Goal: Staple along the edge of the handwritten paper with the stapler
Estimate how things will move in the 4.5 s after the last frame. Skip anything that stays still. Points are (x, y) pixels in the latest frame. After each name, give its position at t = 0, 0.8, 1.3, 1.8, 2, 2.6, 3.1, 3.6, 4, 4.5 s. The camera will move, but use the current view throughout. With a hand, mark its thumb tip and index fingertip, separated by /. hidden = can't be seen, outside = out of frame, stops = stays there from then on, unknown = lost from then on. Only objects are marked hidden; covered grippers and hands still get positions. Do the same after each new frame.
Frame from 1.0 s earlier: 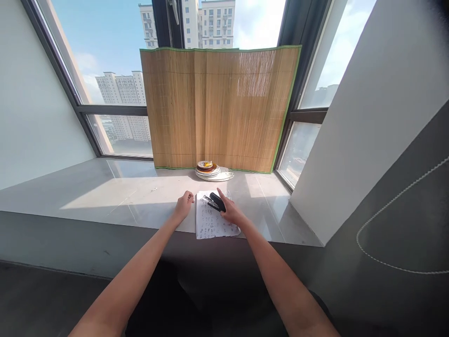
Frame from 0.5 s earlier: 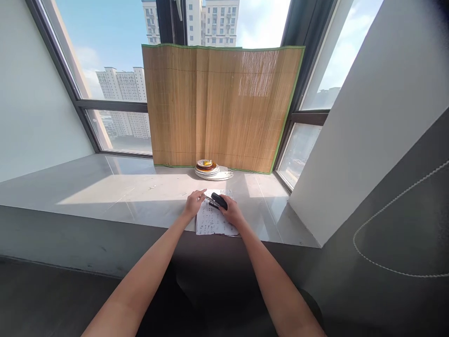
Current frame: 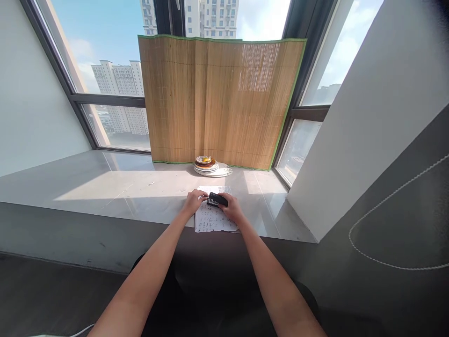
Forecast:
left hand: (206, 199)/(209, 197) (206, 199)/(207, 190) (206, 200)/(210, 200) (207, 199)/(208, 197) (207, 200)/(208, 198) (206, 198)/(206, 197) (205, 198)/(206, 197) (210, 204)/(210, 191) (204, 200)/(207, 192) (190, 193)/(193, 188)

